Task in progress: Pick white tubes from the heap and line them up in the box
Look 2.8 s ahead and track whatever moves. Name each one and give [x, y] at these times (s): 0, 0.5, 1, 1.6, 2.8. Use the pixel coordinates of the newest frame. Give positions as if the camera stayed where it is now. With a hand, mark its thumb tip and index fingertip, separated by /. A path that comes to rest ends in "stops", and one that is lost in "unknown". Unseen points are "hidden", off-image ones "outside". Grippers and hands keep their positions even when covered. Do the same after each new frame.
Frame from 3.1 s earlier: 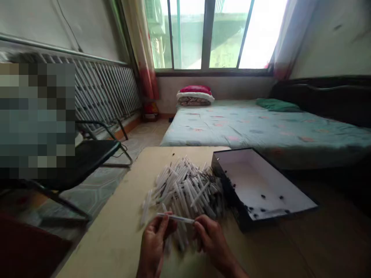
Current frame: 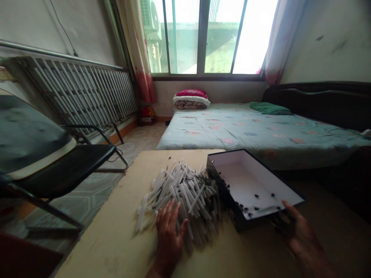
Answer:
dark box with white inside: [252, 188] hidden hidden [221, 173] [218, 167]
left hand: [183, 221]/[181, 204] [171, 225]/[166, 207] [172, 223]/[167, 206] [187, 210]/[186, 198] unknown

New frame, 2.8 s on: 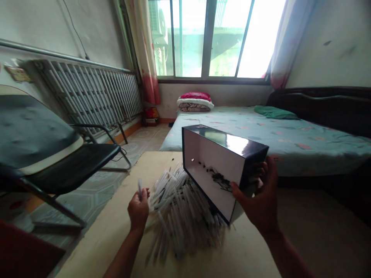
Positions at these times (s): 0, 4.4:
dark box with white inside: [221, 170] [258, 196]

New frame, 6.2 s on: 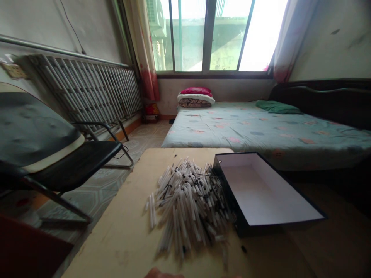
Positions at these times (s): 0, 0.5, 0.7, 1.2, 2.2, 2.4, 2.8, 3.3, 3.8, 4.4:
white pen tube: hidden [148, 228] [172, 217] [179, 221] [182, 228] [182, 228] [182, 228] [181, 229] [180, 228] [166, 222]

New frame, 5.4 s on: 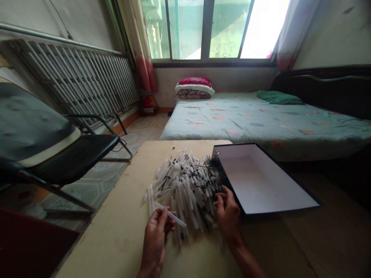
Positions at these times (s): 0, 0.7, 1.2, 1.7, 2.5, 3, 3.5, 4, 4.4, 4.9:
white pen tube: [171, 215] [172, 218] [169, 216] [165, 212] [180, 222] [177, 220] [175, 221] [177, 222] stops
thin pen refill: hidden hidden [206, 178] [191, 226] hidden hidden hidden hidden hidden hidden
small black pen cap: [239, 235] [239, 235] [239, 235] [239, 235] [239, 235] [239, 233] [239, 231] [200, 229] stops
left hand: [170, 208]/[168, 209] [171, 211]/[169, 211] [167, 210]/[166, 210] [160, 211]/[162, 209] [176, 221]/[175, 218] [173, 220]/[173, 217] [173, 220]/[173, 219] [175, 220]/[174, 219] [176, 219]/[175, 219] [178, 219]/[175, 219]
right hand: [219, 195]/[221, 186] [215, 193]/[207, 189] [213, 184]/[209, 185] [205, 238]/[199, 240] [220, 230]/[215, 231] [242, 235]/[233, 230] [243, 236]/[234, 232] [200, 237]/[200, 232] [197, 234]/[197, 232] [199, 232]/[198, 232]

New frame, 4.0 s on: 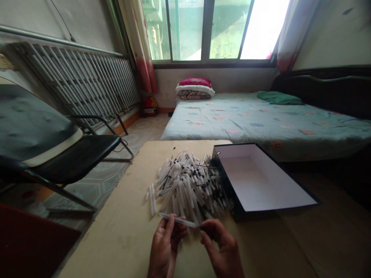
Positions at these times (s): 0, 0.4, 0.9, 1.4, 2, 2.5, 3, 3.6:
white pen tube: [178, 220] [179, 221] [180, 221] [183, 223] [183, 224] [183, 224] [182, 223] [185, 226]
left hand: [177, 218]/[176, 217] [177, 217]/[176, 217] [180, 217]/[177, 217] [182, 219]/[180, 218] [182, 220]/[179, 220] [181, 220]/[179, 219] [180, 220]/[179, 219] [184, 221]/[182, 222]
right hand: [201, 234]/[201, 230] [198, 232]/[198, 229] [200, 230]/[199, 230] [205, 228]/[201, 238] [202, 232]/[202, 245] [202, 232]/[203, 251] [202, 233]/[200, 245] [203, 232]/[203, 254]

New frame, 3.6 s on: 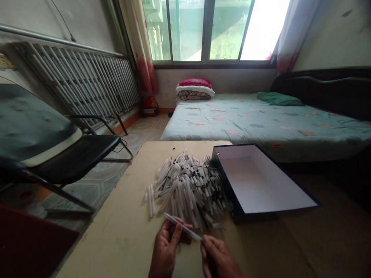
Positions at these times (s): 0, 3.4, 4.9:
white pen tube: [184, 228] hidden [252, 204]
left hand: [183, 223]/[181, 223] [178, 212]/[183, 205] [161, 218]/[159, 214]

